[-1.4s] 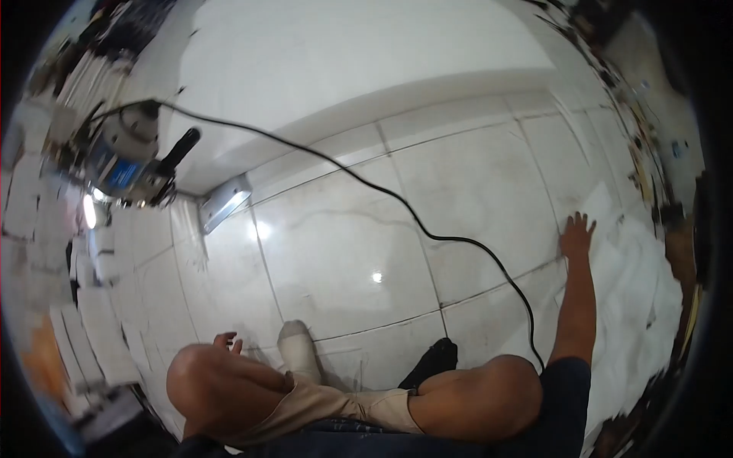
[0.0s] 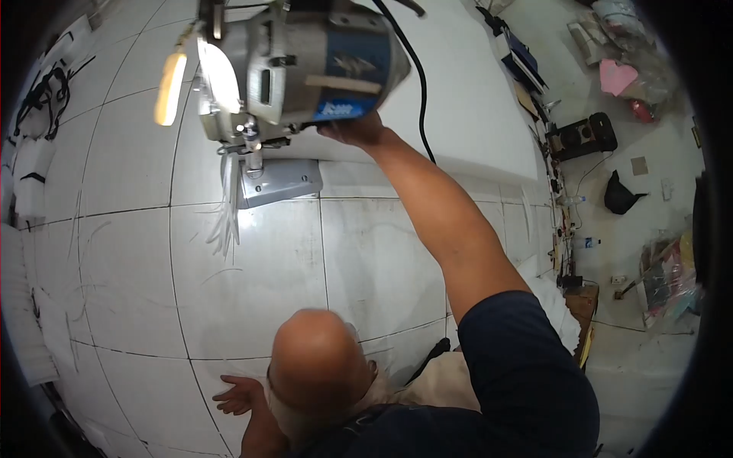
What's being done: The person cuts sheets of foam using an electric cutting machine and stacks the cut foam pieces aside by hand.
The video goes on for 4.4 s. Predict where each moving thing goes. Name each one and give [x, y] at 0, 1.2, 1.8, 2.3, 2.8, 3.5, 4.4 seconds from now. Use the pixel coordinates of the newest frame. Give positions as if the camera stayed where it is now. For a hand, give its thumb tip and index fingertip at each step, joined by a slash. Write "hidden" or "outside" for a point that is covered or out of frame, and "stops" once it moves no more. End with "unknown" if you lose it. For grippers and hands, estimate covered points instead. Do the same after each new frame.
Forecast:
electric cutting machine with blue label: [286, 86] [350, 108] [346, 99] [357, 104] [347, 101] [356, 99] [446, 153]
bunch of thin white foam strips: [227, 212] [227, 212] [224, 219] [245, 204] [259, 209] [283, 208] [113, 235]
left hand: [223, 373]/[212, 394] [201, 367]/[183, 377] [232, 240]/[202, 216] [258, 221]/[238, 208] [260, 228]/[252, 228] [281, 234]/[274, 230] [113, 241]/[91, 246]
right hand: [319, 128]/[318, 103] [365, 163]/[361, 142] [361, 165]/[351, 142] [372, 149]/[370, 125] [356, 152]/[356, 123] [355, 150]/[345, 125] [437, 192]/[438, 169]

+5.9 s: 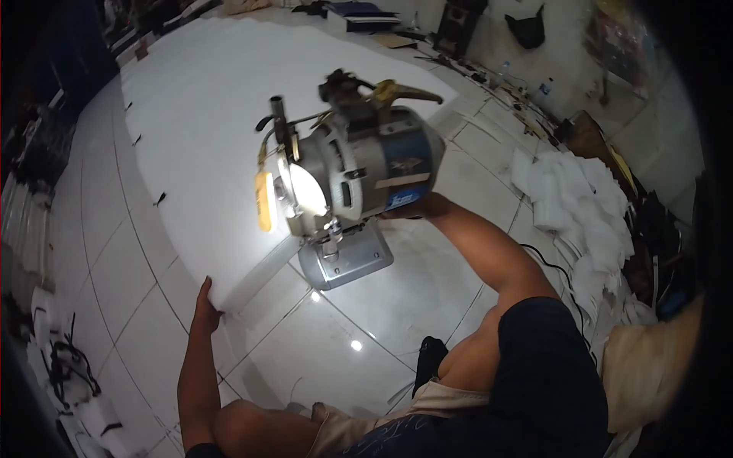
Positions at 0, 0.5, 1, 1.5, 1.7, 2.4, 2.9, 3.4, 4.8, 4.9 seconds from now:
electric cutting machine with blue label: [349, 177] [341, 177] [341, 177] [341, 177] [341, 177] [352, 175] [335, 199] [320, 222] [301, 210] [298, 208]
black power cord: [555, 269] [555, 269] [493, 185] [491, 211] [474, 213] stops
left hand: [207, 276]/[218, 279] [170, 323]/[157, 324] [155, 293]/[144, 283] [169, 312]/[157, 301] [176, 289]/[163, 278] [225, 245]/[206, 224] [260, 237]/[236, 208] stops
right hand: [380, 216]/[369, 186] [460, 209]/[456, 184] [483, 189]/[483, 198] [484, 211]/[487, 218] [476, 219]/[484, 206] [373, 212]/[360, 194] [356, 247]/[355, 236] [331, 265]/[344, 264] [312, 255]/[331, 257] [308, 252]/[327, 253]

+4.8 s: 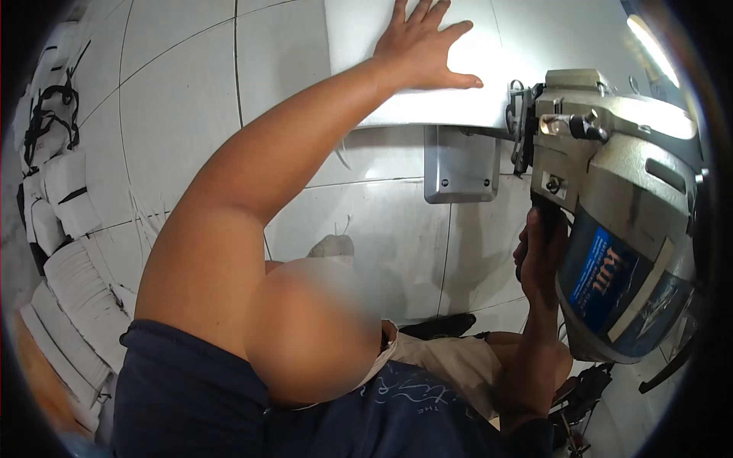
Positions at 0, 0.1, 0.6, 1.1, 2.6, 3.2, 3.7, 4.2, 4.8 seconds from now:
electric cutting machine with blue label: [596, 189] [596, 181] [596, 158] [582, 115] [584, 54] [600, 92] [580, 205] [556, 276] [591, 251]
left hand: [474, 82]/[463, 18] [473, 81]/[461, 18] [475, 98]/[469, 40] [468, 100]/[460, 47] unknown
right hand: [534, 209]/[535, 218] [535, 201]/[536, 211] [538, 179]/[536, 190] [529, 140]/[527, 160] [525, 77]/[528, 107] [528, 105]/[528, 125] [508, 230]/[523, 217] [502, 287]/[520, 278] [551, 257]/[566, 253]

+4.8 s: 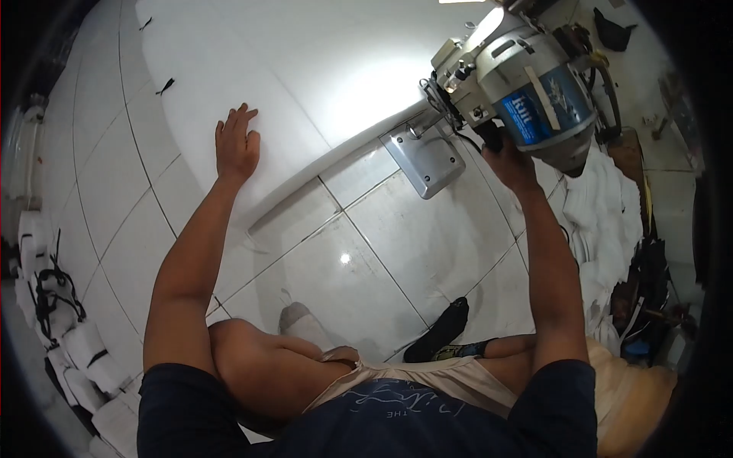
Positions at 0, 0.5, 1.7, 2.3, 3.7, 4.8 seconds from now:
electric cutting machine with blue label: [510, 97] [489, 109] [501, 92] [488, 93] [510, 108] [493, 76]
black power cord: hidden hidden [555, 251] [466, 56] stops
left hand: [249, 133]/[253, 112] [257, 141]/[260, 121] [537, 268]/[549, 256] [419, 132]/[405, 125] [399, 98]/[398, 63] [398, 99]/[397, 63]
right hand: [484, 148]/[499, 130] [484, 148]/[495, 131] [500, 146]/[494, 138] [493, 152]/[494, 137] [477, 132]/[483, 122] [461, 114]/[468, 101]

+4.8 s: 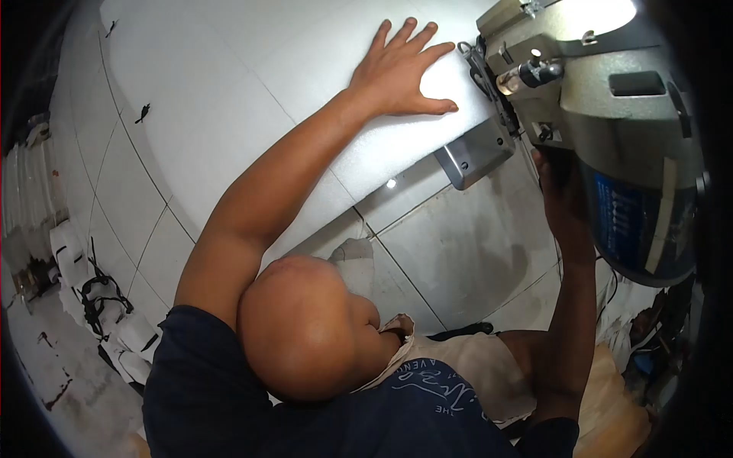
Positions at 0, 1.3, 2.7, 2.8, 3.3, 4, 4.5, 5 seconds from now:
electric cutting machine with blue label: [601, 120] [583, 66] outside outside outside [608, 125] [623, 179] [650, 144]
left hand: [449, 105]/[449, 44] [386, 60]/[359, 13] unknown
right hand: [540, 164]/[556, 143] [524, 123]/[541, 104] [446, 13]/[485, 0] [444, 10]/[485, 3] [458, 20]/[480, 9] [546, 185]/[560, 154] [592, 221]/[602, 197] [620, 180]/[638, 169]

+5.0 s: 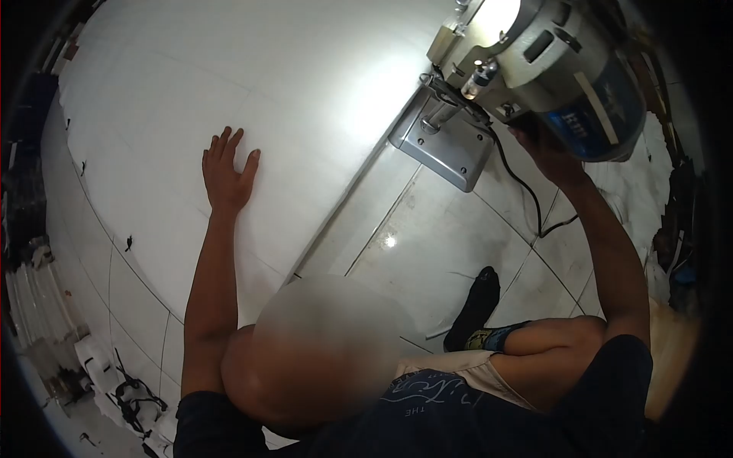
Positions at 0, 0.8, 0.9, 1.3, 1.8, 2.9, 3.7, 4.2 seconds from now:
electric cutting machine with blue label: [527, 74] [512, 60] [503, 54] [496, 43] [504, 48] [531, 67] [529, 67] [521, 56]
left hand: [255, 152]/[240, 131] [256, 149]/[244, 130] [260, 121]/[246, 105] [287, 82]/[259, 72] [366, 88]/[355, 49] [394, 76]/[378, 42] stops
right hand: [519, 133]/[529, 108] [516, 109]/[519, 89] [514, 109]/[510, 92] [516, 111]/[514, 94] [524, 115]/[528, 98] [516, 108]/[517, 108] [499, 111]/[506, 92] [490, 102]/[484, 83]

